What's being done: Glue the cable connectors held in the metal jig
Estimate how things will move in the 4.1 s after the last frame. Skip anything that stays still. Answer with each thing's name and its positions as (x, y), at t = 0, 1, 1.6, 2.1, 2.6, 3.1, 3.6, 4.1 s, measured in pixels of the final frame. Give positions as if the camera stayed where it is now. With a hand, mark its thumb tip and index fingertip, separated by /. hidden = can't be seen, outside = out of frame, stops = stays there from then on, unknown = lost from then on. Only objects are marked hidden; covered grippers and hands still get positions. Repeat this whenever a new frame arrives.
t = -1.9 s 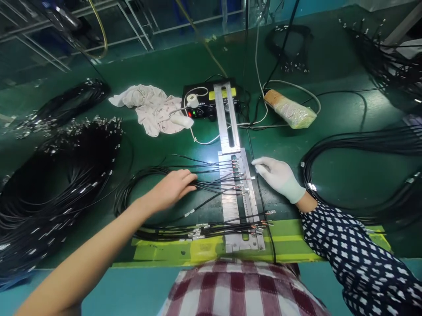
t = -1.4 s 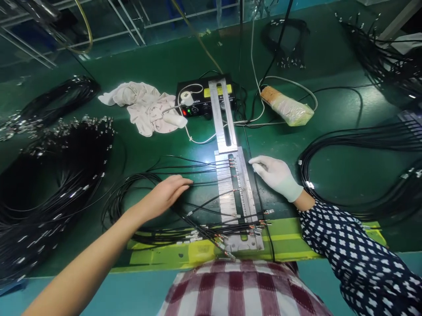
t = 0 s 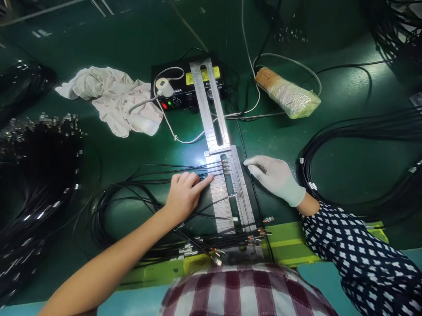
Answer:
black cable with metal connector: hidden hidden hidden (184, 228) (193, 201) (209, 185) stops
left hand: (201, 183)/(213, 175) (196, 187)/(208, 180) (197, 189)/(211, 180) (189, 228)/(191, 221) (194, 202)/(194, 201) (206, 190)/(212, 188) (202, 189)/(212, 185) (200, 195)/(212, 184)
right hand: (252, 165)/(245, 164) (253, 165)/(245, 163) (252, 165)/(245, 164) (253, 167)/(246, 164) (252, 167)/(246, 165) (252, 166)/(246, 165) (252, 169)/(243, 166) (250, 181)/(232, 181)

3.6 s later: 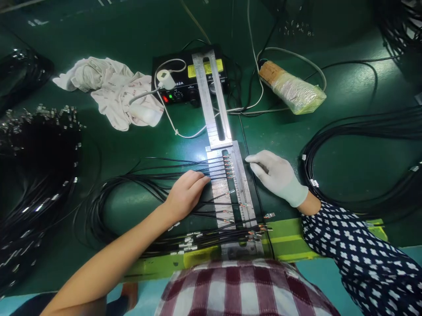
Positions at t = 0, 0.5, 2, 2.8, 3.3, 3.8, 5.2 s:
left hand: (203, 185)/(213, 181) (201, 191)/(213, 180) (209, 188)/(215, 183) (204, 194)/(216, 183) (208, 203)/(219, 195) (209, 194)/(222, 187) (215, 194)/(219, 192)
right hand: (254, 165)/(244, 162) (251, 177)/(232, 177) (257, 174)/(249, 177) (255, 175)/(247, 177) stops

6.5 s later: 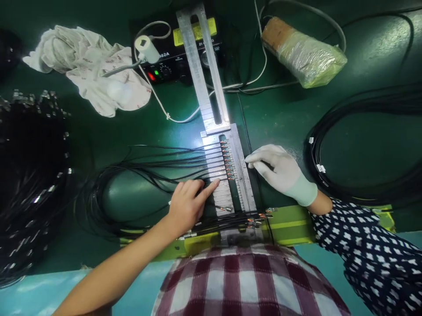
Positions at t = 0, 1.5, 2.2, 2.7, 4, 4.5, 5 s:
left hand: (205, 192)/(218, 180) (204, 193)/(216, 183) (204, 194)/(219, 184) (205, 192)/(221, 181) (204, 197)/(216, 186) (217, 180)/(229, 171) (221, 178)/(231, 172)
right hand: (254, 161)/(245, 162) (258, 171)/(248, 172) stops

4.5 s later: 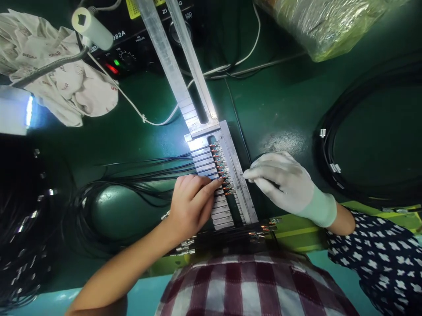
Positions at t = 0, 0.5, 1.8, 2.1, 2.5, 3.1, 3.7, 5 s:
left hand: (211, 191)/(222, 181) (214, 189)/(225, 181) (213, 195)/(228, 184) (199, 195)/(211, 181) (208, 200)/(224, 189) (216, 212)/(223, 189) (200, 118)/(194, 121) (144, 227)/(154, 223)
right hand: (256, 175)/(245, 177) (256, 175)/(245, 177) (255, 175)/(243, 177) (254, 177)/(243, 169) (244, 182)/(241, 177) (242, 177)/(242, 174) (236, 170)/(232, 166) (242, 169)/(239, 160)

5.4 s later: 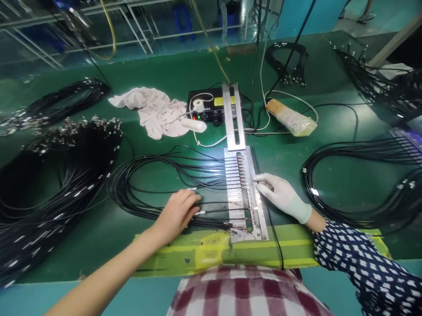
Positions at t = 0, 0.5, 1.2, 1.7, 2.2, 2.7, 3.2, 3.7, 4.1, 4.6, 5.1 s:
black cable with metal connector: (199, 203) (230, 191) (231, 193) hidden hidden hidden hidden hidden hidden hidden hidden
black cable with metal connector: hidden hidden hidden (220, 210) (230, 202) (233, 195) (230, 197) hidden hidden hidden hidden
black cable with metal connector: hidden hidden hidden hidden hidden hidden hidden (227, 218) (226, 201) (229, 200) (231, 201)
left hand: (198, 206)/(201, 201) (224, 196)/(233, 195) (219, 198)/(232, 193) (218, 213)/(218, 212) (223, 207)/(232, 204) (223, 200)/(233, 195) (217, 203)/(231, 196) (226, 219)/(226, 219) (224, 204)/(227, 204) (221, 205)/(232, 202) (219, 208)/(232, 201)
right hand: (258, 185)/(253, 181) (258, 184)/(252, 183) (257, 184)/(251, 184) (258, 188)/(253, 187) (258, 186)/(253, 186) (257, 186)/(253, 187) (264, 195)/(249, 198) (268, 202)/(253, 199) (263, 198)/(253, 196) (265, 199)/(253, 197) (266, 202)/(252, 203)

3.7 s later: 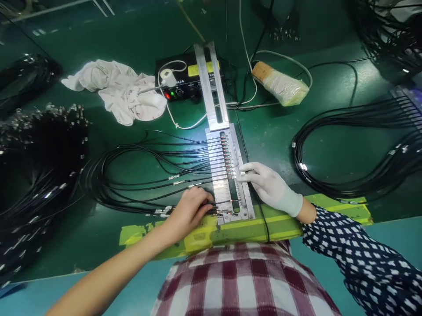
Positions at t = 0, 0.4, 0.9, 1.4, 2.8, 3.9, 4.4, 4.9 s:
black cable with metal connector: (212, 203) (211, 186) (213, 184) (216, 185) hidden hidden hidden hidden
black cable with metal connector: hidden hidden hidden hidden hidden (210, 205) (211, 194) (216, 194)
left hand: (211, 204)/(212, 203) (209, 190)/(212, 188) (205, 191)/(217, 186) (204, 194)/(218, 185) (216, 193)/(226, 187) (211, 204)/(208, 207) (209, 197)/(214, 196) (202, 203)/(217, 194)

